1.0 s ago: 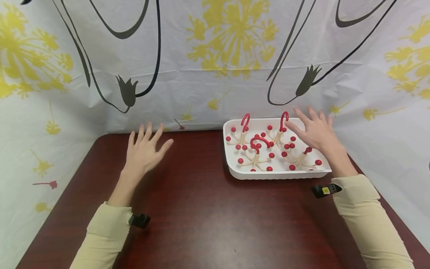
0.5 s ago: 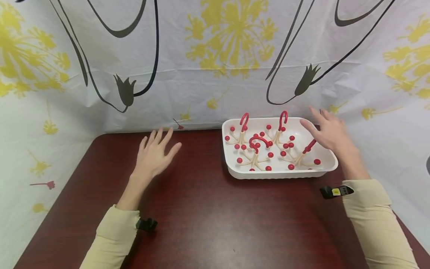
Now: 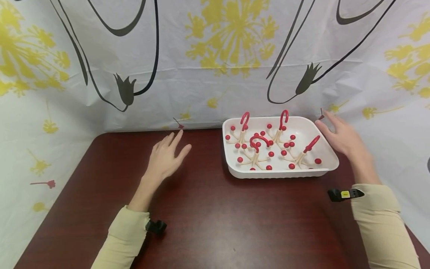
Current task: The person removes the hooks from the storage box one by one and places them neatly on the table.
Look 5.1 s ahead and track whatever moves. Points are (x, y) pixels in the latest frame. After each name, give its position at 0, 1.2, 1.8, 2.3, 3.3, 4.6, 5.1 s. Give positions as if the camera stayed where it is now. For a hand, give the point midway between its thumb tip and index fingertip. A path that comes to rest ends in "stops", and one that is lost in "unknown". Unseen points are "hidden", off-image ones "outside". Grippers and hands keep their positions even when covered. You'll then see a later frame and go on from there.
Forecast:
white plastic storage box: (280, 146) (279, 146) (279, 146) (264, 147) (236, 148) stops
red and beige multi-prong hook: (256, 155) (256, 155) (256, 155) (256, 155) (221, 156) (197, 141) (175, 139)
left hand: (190, 139) (213, 141) (228, 143) (228, 142) (217, 140) (185, 126) (161, 122)
right hand: (325, 116) (328, 140) (328, 141) (313, 141) (287, 141) stops

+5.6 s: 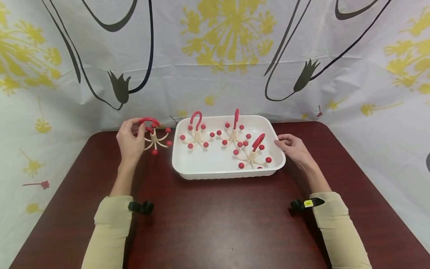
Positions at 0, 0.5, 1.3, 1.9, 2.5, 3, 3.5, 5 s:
red and beige multi-prong hook: (197, 132) (197, 132) (197, 132) (197, 132) (197, 132) (197, 133) (194, 127) (126, 124)
left hand: (146, 121) (151, 123) (145, 119) (171, 115) (194, 117) (199, 120) (195, 113) (115, 104)

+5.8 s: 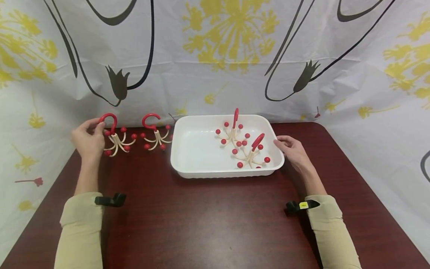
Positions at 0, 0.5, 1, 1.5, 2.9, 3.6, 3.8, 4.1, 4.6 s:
left hand: (105, 120) (109, 122) (113, 121) (107, 119) (167, 111) (216, 126) (227, 131) (242, 137) (257, 143)

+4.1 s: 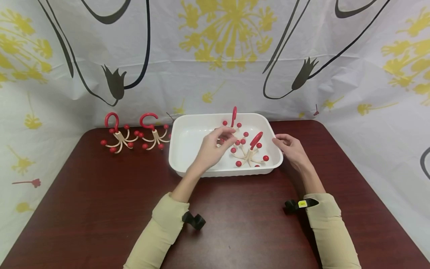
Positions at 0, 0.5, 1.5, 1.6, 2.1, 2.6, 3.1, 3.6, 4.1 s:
red and beige multi-prong hook: (250, 152) (250, 152) (251, 147) (251, 146) (242, 141) (220, 135) (190, 134) (162, 135) (130, 138)
left hand: (240, 136) (255, 142) (261, 138) (261, 137) (251, 132) (226, 127) (193, 124) (162, 124) (127, 126)

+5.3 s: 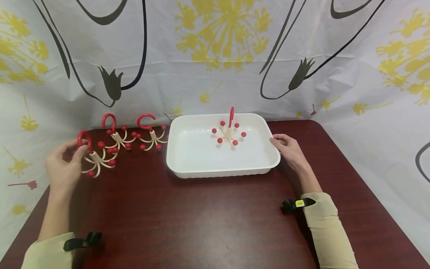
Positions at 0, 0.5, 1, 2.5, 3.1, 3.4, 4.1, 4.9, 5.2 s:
left hand: (89, 145) (90, 150) (88, 152) (104, 132) (146, 126) (166, 126) (202, 124) (230, 122) (235, 121)

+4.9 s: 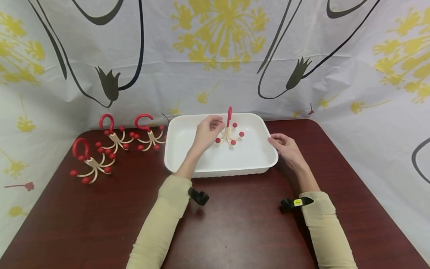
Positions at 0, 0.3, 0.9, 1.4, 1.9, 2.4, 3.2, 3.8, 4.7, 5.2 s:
red and beige multi-prong hook: (228, 129) (228, 129) (228, 129) (227, 129) (223, 126) (213, 126) (182, 134) (154, 141) (135, 151) (134, 156)
left hand: (227, 122) (232, 121) (236, 118) (237, 118) (232, 114) (219, 112) (186, 118) (154, 125) (134, 140) (132, 147)

